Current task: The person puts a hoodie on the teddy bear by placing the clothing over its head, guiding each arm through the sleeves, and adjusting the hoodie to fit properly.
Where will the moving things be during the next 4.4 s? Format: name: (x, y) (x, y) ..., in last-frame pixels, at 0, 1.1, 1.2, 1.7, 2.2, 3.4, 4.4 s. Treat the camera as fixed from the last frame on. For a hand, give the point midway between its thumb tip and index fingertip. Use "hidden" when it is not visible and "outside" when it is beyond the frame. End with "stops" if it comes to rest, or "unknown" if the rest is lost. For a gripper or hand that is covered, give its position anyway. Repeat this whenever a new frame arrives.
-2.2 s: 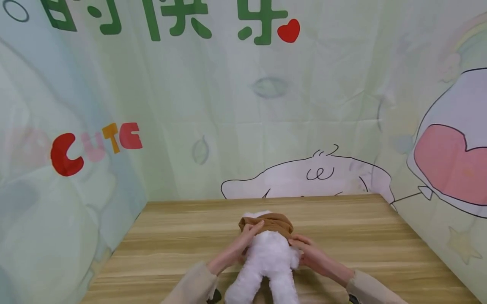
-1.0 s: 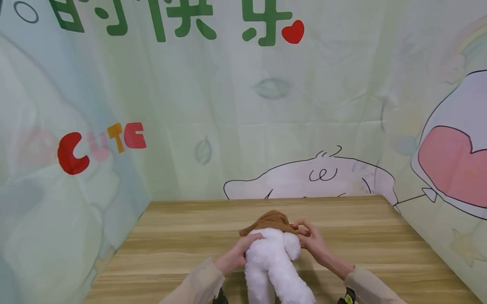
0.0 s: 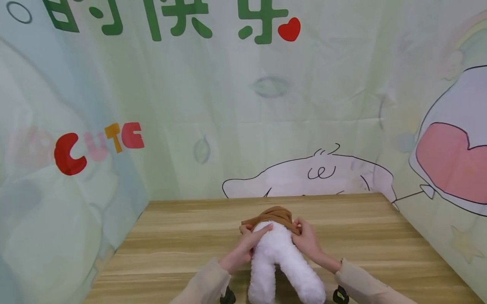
white teddy bear: (275, 243) (274, 255) (275, 255) (273, 251) (272, 242) (270, 238) (275, 240)
small brown hoodie: (275, 216) (274, 231) (275, 231) (273, 230) (270, 222) (268, 217) (271, 220)
right hand: (283, 231) (275, 256) (275, 255) (277, 248) (280, 238) (276, 232) (288, 225)

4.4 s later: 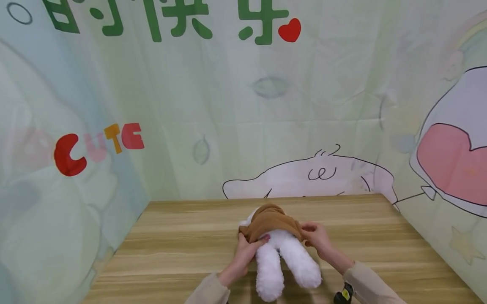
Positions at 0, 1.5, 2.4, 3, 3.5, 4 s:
white teddy bear: (275, 241) (276, 254) stops
small brown hoodie: (272, 221) (275, 241) stops
left hand: (251, 230) (240, 233) (252, 223) (252, 223) (253, 225) (254, 236)

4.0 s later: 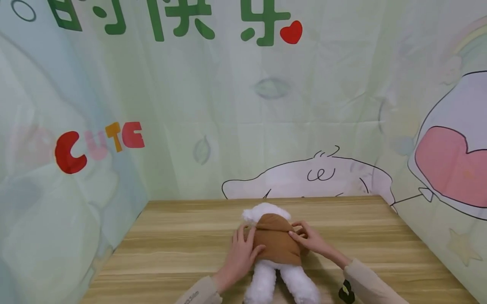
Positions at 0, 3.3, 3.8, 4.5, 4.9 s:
left hand: (254, 236) (263, 256) (262, 254) (260, 254) (257, 252)
right hand: (280, 229) (284, 239) (286, 245) (295, 243) (297, 243)

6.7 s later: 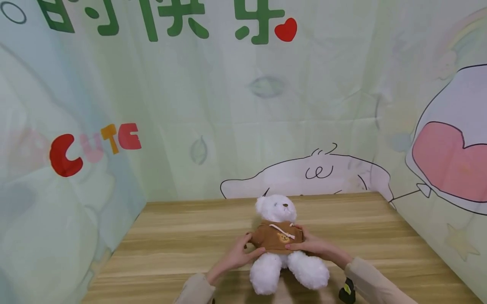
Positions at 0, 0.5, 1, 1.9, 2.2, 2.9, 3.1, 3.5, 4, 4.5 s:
left hand: (251, 244) (240, 247) (242, 249) (240, 236) (241, 241) (235, 239) (234, 237) (241, 235) (236, 236) (236, 233)
right hand: (280, 233) (278, 236) (274, 235) (287, 234) (290, 235) (293, 230) (294, 232) (290, 240) (295, 231) (292, 232)

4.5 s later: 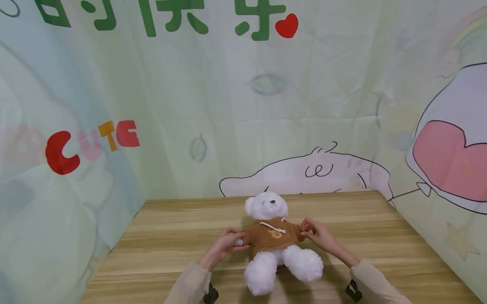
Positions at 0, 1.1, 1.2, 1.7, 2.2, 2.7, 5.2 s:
left hand: (235, 232) (244, 220) (253, 221) (256, 237) (254, 238) (258, 243) (235, 245)
right hand: (292, 231) (281, 224) (279, 222) (273, 223) (275, 226) (272, 245) (288, 238)

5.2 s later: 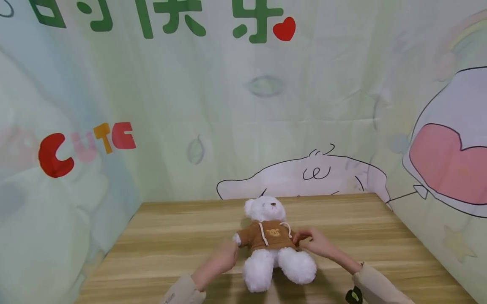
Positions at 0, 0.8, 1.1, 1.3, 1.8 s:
left hand: (232, 249) (243, 234) (236, 227) (234, 233) (244, 230)
right hand: (286, 241) (276, 246) (285, 218) (279, 224) (289, 226)

